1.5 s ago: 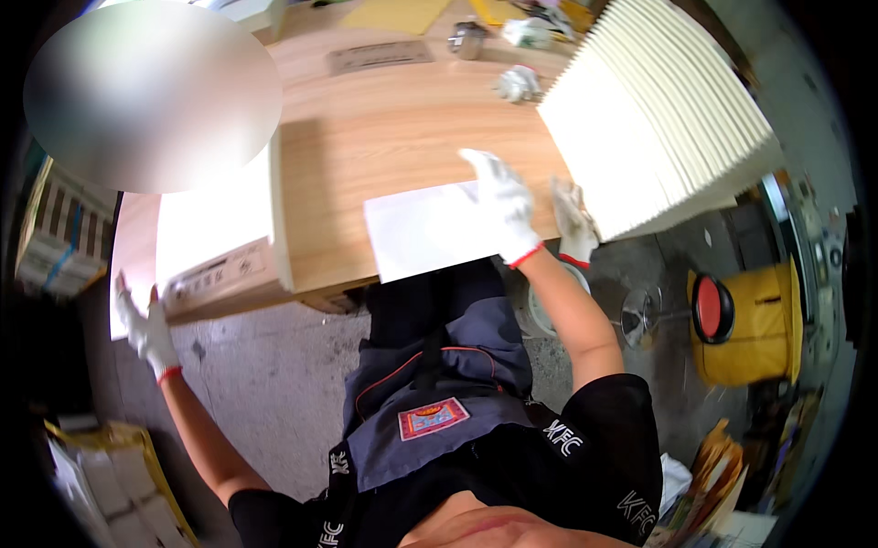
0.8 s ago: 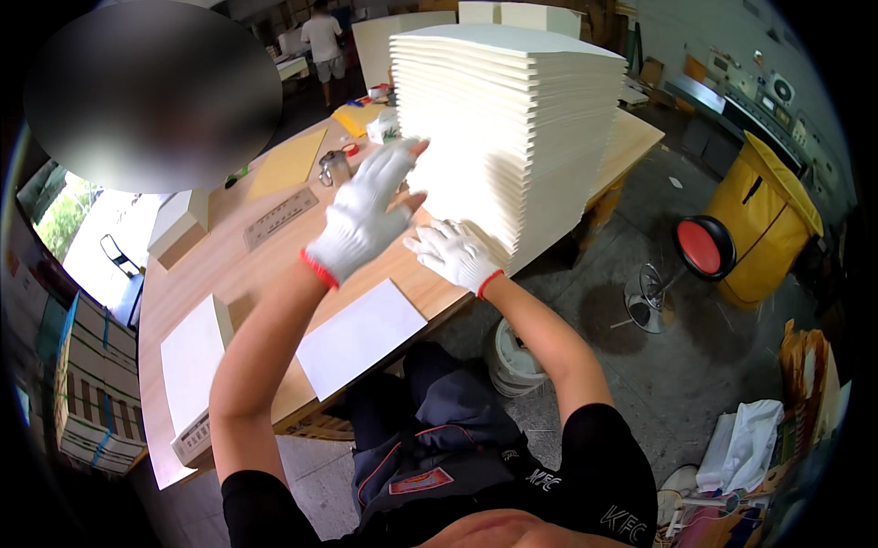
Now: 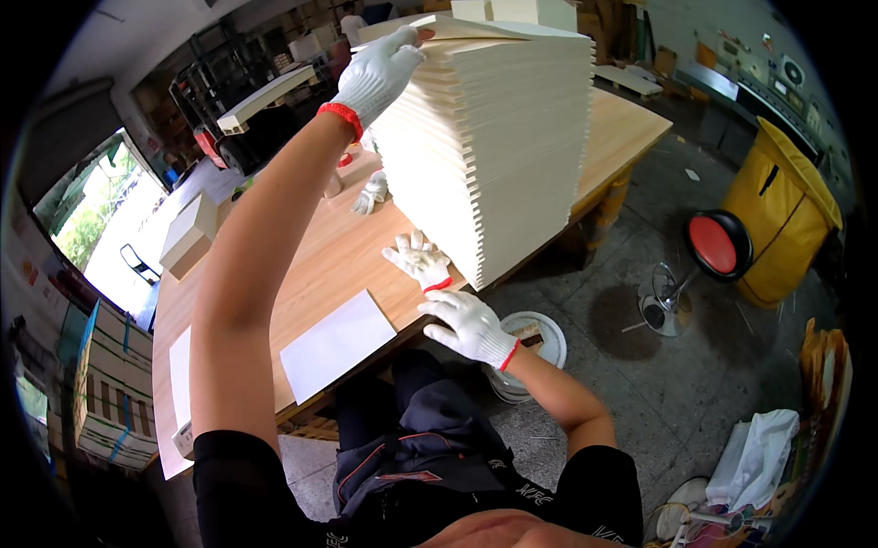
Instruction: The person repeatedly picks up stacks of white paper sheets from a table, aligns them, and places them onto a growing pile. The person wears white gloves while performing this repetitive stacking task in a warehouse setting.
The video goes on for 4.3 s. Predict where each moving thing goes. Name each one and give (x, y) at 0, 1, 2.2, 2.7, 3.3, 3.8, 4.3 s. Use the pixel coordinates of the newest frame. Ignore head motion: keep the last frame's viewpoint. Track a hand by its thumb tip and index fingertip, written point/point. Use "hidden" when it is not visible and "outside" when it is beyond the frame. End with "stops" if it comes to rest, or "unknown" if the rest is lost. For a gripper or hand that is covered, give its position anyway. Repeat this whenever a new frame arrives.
white paper pad: (473, 30) (320, 84) (292, 306) (292, 305) (283, 301) stops
left hand: (420, 53)/(422, 38) (277, 117)/(312, 112) (317, 393)/(291, 377) (315, 396)/(289, 374) (327, 396)/(304, 360) (323, 392)/(307, 357) (307, 358)/(300, 357)
right hand: (430, 329)/(428, 308) (418, 335)/(414, 319) (387, 326)/(390, 294) (386, 330)/(389, 295) (386, 328)/(388, 291) (388, 326)/(389, 290) (357, 312)/(369, 302)

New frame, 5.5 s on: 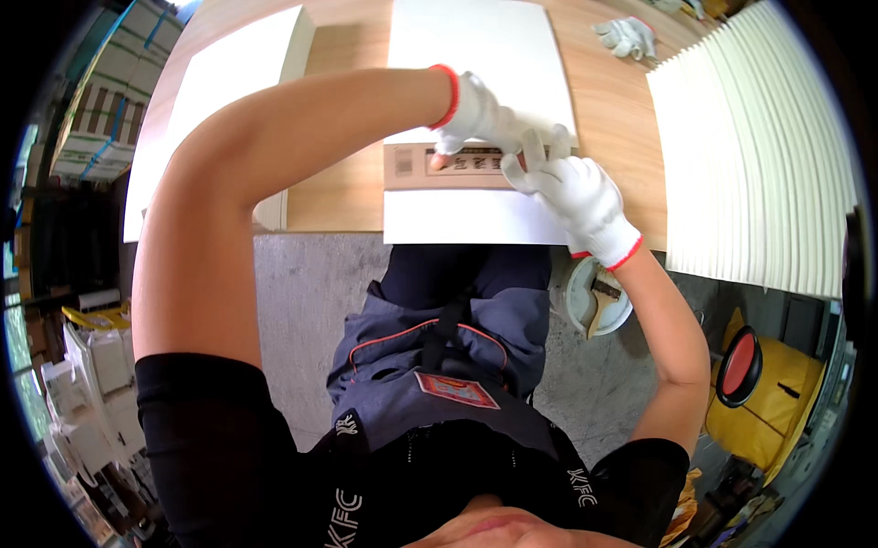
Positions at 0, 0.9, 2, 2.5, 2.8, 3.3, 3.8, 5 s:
white paper pad: (477, 68) (477, 68) (472, 64) (187, 96) (199, 129) (217, 103) stops
brown printed label with white back: (473, 164) (484, 158) (496, 140) (182, 237) (197, 210) (184, 220) stops
loose white glove with red cuff: (542, 162) (629, 181) hidden (649, 196) stops
left hand: (436, 152)/(513, 157) (452, 157)/(513, 148) (394, 130)/(399, 125) (142, 218)/(150, 199) (167, 201)/(169, 197) (169, 176)/(140, 151) unknown
right hand: (540, 179)/(517, 164) (611, 181)/(606, 161) (567, 87)/(551, 98) (340, 57)/(344, 38) (271, 106)/(300, 100) (276, 115)/(303, 104) (434, 200)/(449, 178) (527, 258)/(527, 245)

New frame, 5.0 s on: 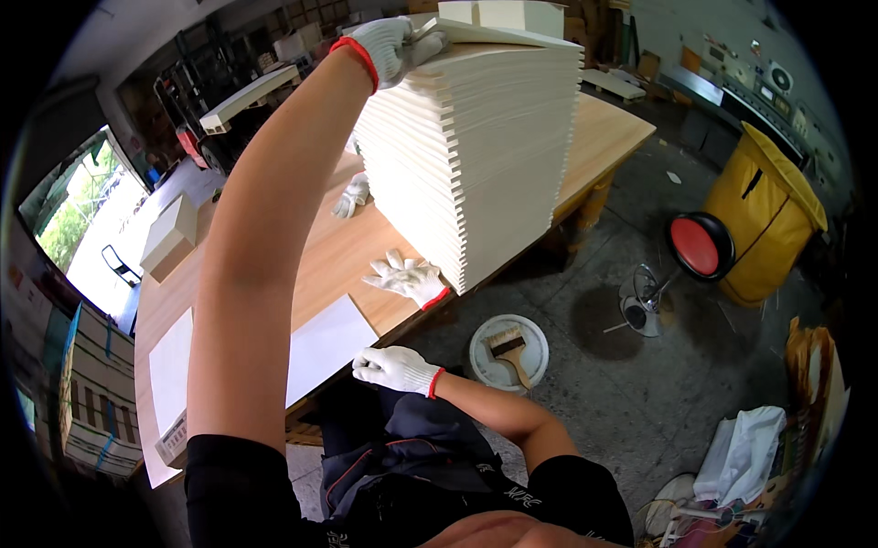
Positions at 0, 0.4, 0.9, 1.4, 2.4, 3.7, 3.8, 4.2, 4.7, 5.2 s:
white paper pad: (487, 33) (367, 32) (270, 279) (285, 310) (278, 310) (269, 300) stops
left hand: (423, 23)/(431, 36) (349, 62)/(374, 57) (235, 329)/(231, 312) (276, 371)/(251, 359) (297, 398)/(275, 384) (295, 379)/(292, 375) (296, 378)/(291, 374) (290, 358)/(282, 361) (288, 360)/(287, 336) (291, 358)/(335, 338)
right hand: (359, 374)/(362, 368) (358, 376)/(361, 370) (354, 227)/(351, 260) (359, 300)/(372, 289) (371, 334)/(371, 300) (332, 313)/(347, 307) (331, 318)/(348, 310) (338, 311)/(349, 301) (340, 314)/(349, 307) (400, 279)/(387, 270)

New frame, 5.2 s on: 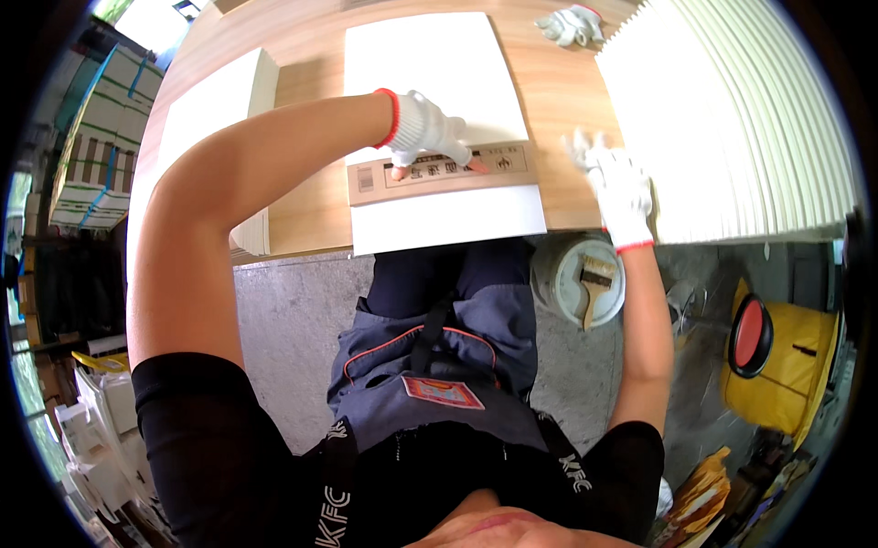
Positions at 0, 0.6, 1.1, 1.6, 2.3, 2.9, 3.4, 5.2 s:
white paper pad: (432, 75) (432, 75) (432, 75) (432, 75) (395, 99) (167, 164) (201, 151) (193, 152)
brown printed label with white back: (442, 170) (449, 173) (442, 169) (440, 167) (437, 159) (205, 227) (218, 226) (178, 247)
loose white glove with red cuff: (604, 167) (320, 203) (561, 170) (611, 177) stops
left hand: (394, 172)/(466, 173) (415, 171)/(477, 172) (403, 169)/(475, 171) (354, 200)/(372, 197) (341, 172)/(335, 153) (146, 240)/(149, 237) (167, 235)/(168, 227) unknown
right hand: (593, 168)/(587, 148) (328, 209)/(346, 181) (575, 172)/(560, 149) (520, 187)/(515, 156) (511, 90)/(497, 91) (243, 131)/(268, 128) (259, 146)/(273, 137) (505, 264)/(501, 257)

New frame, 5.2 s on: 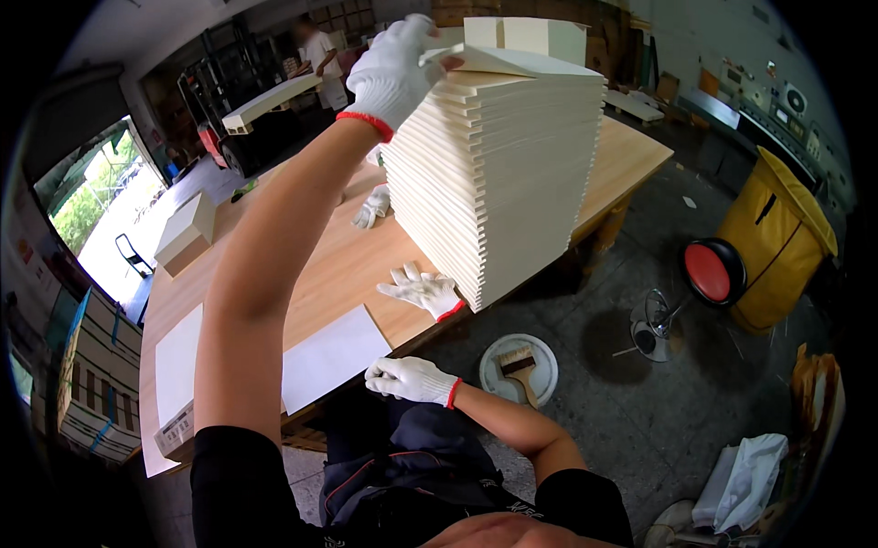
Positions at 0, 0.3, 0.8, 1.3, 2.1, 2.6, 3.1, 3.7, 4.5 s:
white paper pad: (508, 60) (483, 46) (499, 52) (421, 55) (300, 312) (288, 316) (289, 316) (288, 316) (285, 305)
left hand: (451, 59)/(434, 35) (431, 29)/(432, 41) (430, 51)/(443, 62) (372, 98)/(382, 85) (272, 361)/(267, 345) (307, 402)/(281, 384) (305, 404)/(282, 388) (304, 402)/(282, 387) (313, 404)/(290, 372)
right hand: (372, 383)/(375, 383) (377, 386)/(376, 386) (380, 397)/(380, 401) (383, 391)/(382, 394) (364, 304)/(372, 305) (382, 344)/(385, 308) stops

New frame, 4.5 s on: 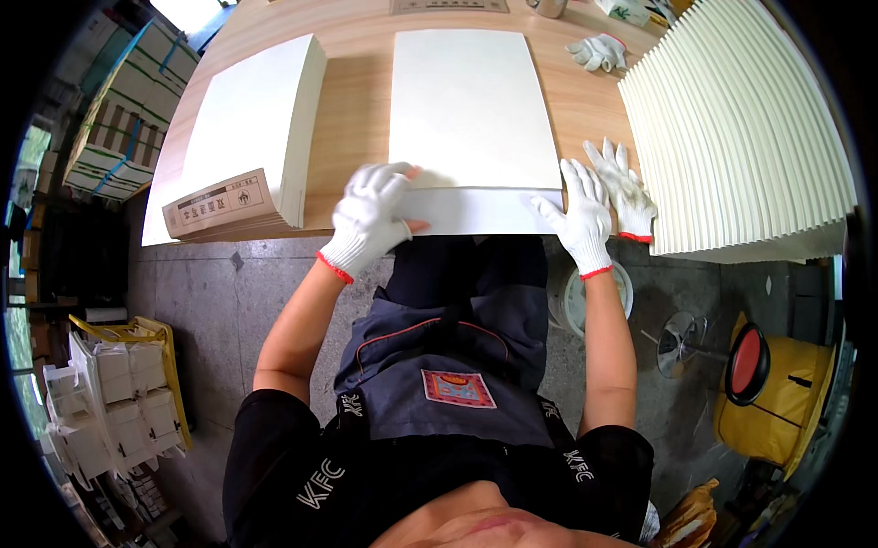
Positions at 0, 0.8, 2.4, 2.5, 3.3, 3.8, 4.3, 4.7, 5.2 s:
white paper pad: (469, 110) (469, 110) (469, 110) (469, 110) (469, 110) (469, 88) (430, 86) (211, 97) (225, 130)
brown printed label with white back: (477, 211) (481, 179) (480, 172) (478, 170) (479, 168) (471, 161) (455, 162) (234, 185) (242, 194)
loose white glove with red cuff: (623, 189) (623, 189) (383, 185) (380, 185) (630, 191) stops
left hand: (418, 226)/(412, 173) (423, 188)/(429, 171) (440, 159)/(490, 171) (436, 159)/(491, 171) (451, 216)/(461, 188) (404, 156)/(413, 158) (371, 162)/(355, 144) (161, 200)/(167, 187) (188, 205)/(187, 198)
right hand: (536, 200)/(568, 163) (515, 164)/(528, 156) (384, 189)/(394, 163) (379, 191)/(389, 165) (552, 191)/(546, 155) (548, 167)/(549, 149) (535, 109)/(527, 103) (329, 80)/(334, 73) (293, 127)/(322, 124)

